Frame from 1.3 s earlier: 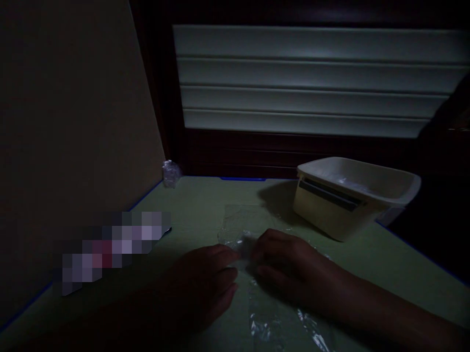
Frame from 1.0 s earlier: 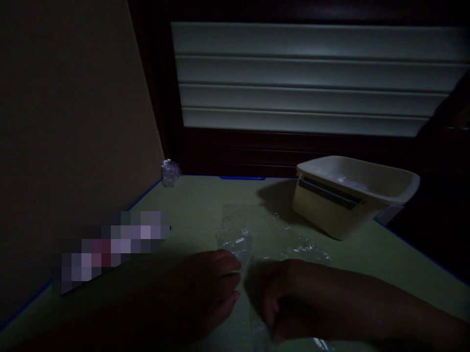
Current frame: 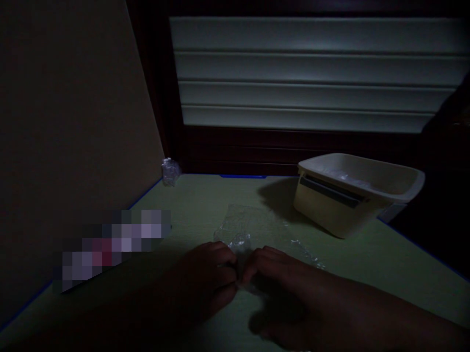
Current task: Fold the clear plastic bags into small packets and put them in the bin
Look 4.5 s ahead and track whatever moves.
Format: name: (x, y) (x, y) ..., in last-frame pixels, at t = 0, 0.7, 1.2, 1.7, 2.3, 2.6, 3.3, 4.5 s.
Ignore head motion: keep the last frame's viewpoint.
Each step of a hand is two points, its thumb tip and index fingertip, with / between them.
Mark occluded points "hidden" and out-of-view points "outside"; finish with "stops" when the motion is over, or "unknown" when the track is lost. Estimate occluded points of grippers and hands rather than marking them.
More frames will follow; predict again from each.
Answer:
clear plastic bag: (257, 244) (255, 257) (255, 258) (253, 271) (257, 272) (257, 271) (256, 269) (255, 254)
left hand: (236, 283)/(237, 291) (234, 285)/(241, 279) (239, 299)/(247, 287) (239, 292)/(243, 288) (242, 298)/(242, 298) (245, 299)/(248, 292) (245, 293)/(244, 301) (239, 296)/(237, 298)
right hand: (271, 331)/(243, 293) (259, 262)/(251, 228) (272, 254)/(255, 243) (266, 266)/(252, 263) (254, 271)/(235, 252) (278, 260)/(257, 245) (289, 327)/(268, 309) outside/(257, 309)

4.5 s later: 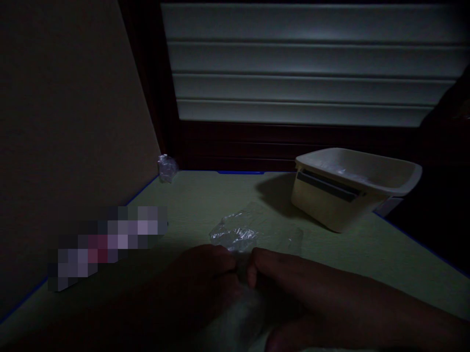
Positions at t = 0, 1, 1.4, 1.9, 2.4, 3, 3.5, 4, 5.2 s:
clear plastic bag: (251, 249) (250, 249) (253, 258) (257, 255) (257, 265) (248, 261) (247, 262) (247, 257) (247, 239)
left hand: (235, 290)/(233, 292) (244, 295)/(240, 291) (234, 274)/(234, 271) (236, 281)/(233, 287) (234, 276)/(232, 284) (233, 284)/(232, 292) (211, 297)/(242, 286) (216, 297)/(242, 287) (223, 246)/(218, 252)
right hand: outside/(252, 302) (265, 256)/(249, 239) (261, 258)/(256, 269) (249, 273)/(238, 266) (278, 251)/(272, 255) (272, 304)/(261, 294) (270, 289)/(265, 300) (274, 298)/(269, 310) (271, 254)/(274, 259)

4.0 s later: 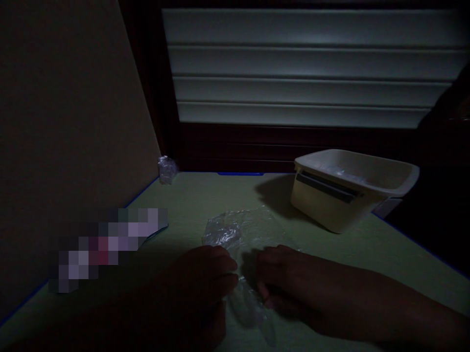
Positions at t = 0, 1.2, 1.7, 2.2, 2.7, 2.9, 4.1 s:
clear plastic bag: (247, 258) (246, 241) (246, 245) (247, 245) (248, 235) (253, 239) (250, 255)
left hand: (216, 299)/(242, 288) (223, 248)/(218, 254) unknown
right hand: (274, 299)/(268, 311) (270, 255)/(274, 260) (270, 268)/(276, 279) (270, 262)/(266, 260) (245, 291)/(231, 247) (246, 326)/(235, 259) (296, 281)/(274, 257)

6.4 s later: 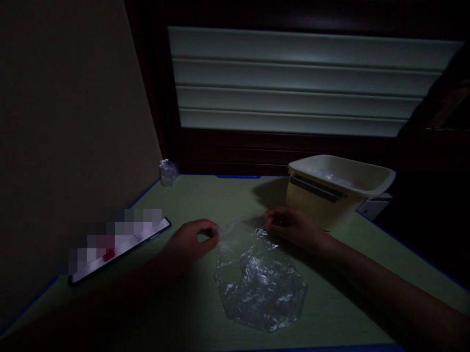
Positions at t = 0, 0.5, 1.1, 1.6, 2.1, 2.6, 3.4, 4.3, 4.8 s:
clear plastic bag: (258, 276) (258, 281) (262, 283) (260, 286) (262, 283) (263, 281) (254, 265) stops
left hand: (217, 237)/(219, 239) (213, 239)/(222, 245) (214, 251)/(223, 252) (216, 254)/(222, 254) (218, 253)/(224, 253) (216, 253)/(223, 254) (221, 237)/(219, 244) (221, 252)/(225, 246) (217, 246)/(223, 254)
right hand: (265, 228)/(263, 223) (272, 234)/(263, 238) (274, 236)/(267, 242) (233, 251)/(228, 251) (286, 243)/(269, 237) (268, 231)/(270, 235) (269, 220)/(268, 219) (271, 242)/(275, 244) (278, 239)/(270, 245)

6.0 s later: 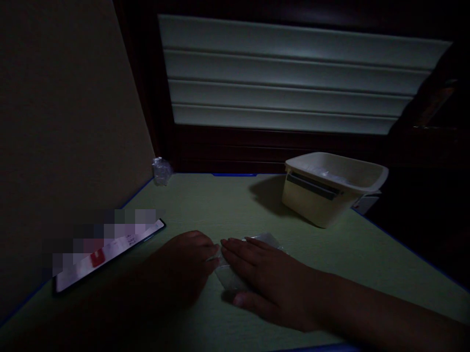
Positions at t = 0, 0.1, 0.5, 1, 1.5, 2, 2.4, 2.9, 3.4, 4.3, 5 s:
left hand: (208, 272)/(217, 268) (209, 270)/(218, 269) (209, 270)/(218, 271) (211, 267)/(214, 272) (224, 259)/(226, 246) (221, 253)/(219, 257) (223, 258)/(223, 254) (221, 253)/(221, 256) (219, 255)/(221, 260) (214, 263)/(222, 280) unknown
right hand: (232, 307)/(221, 253) (245, 302)/(232, 250) (296, 284)/(274, 244) (265, 238)/(260, 232) (267, 232)/(268, 237) (266, 247)/(259, 221) (266, 245)/(258, 234) (268, 248)/(262, 240) (268, 249)/(267, 247) (279, 250)/(268, 264) (275, 340)/(251, 269)

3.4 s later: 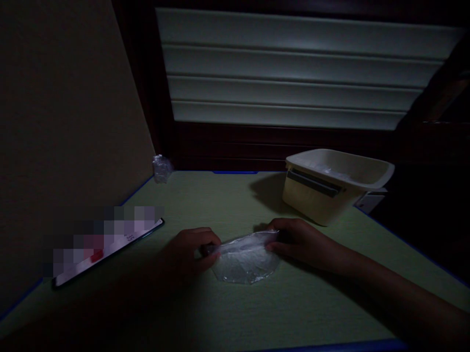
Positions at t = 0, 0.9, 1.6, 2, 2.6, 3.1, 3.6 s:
clear plastic bag: (245, 256) (245, 261) (243, 260) (248, 250) (256, 246) (255, 249) (244, 248)
left hand: (216, 252)/(218, 257) (211, 260)/(218, 277) unknown
right hand: (266, 247)/(265, 244) (277, 248)/(266, 262) (270, 338)/(248, 267) (260, 264)/(252, 220) (244, 312)/(234, 250) (296, 268)/(282, 236) (261, 257)/(251, 258)

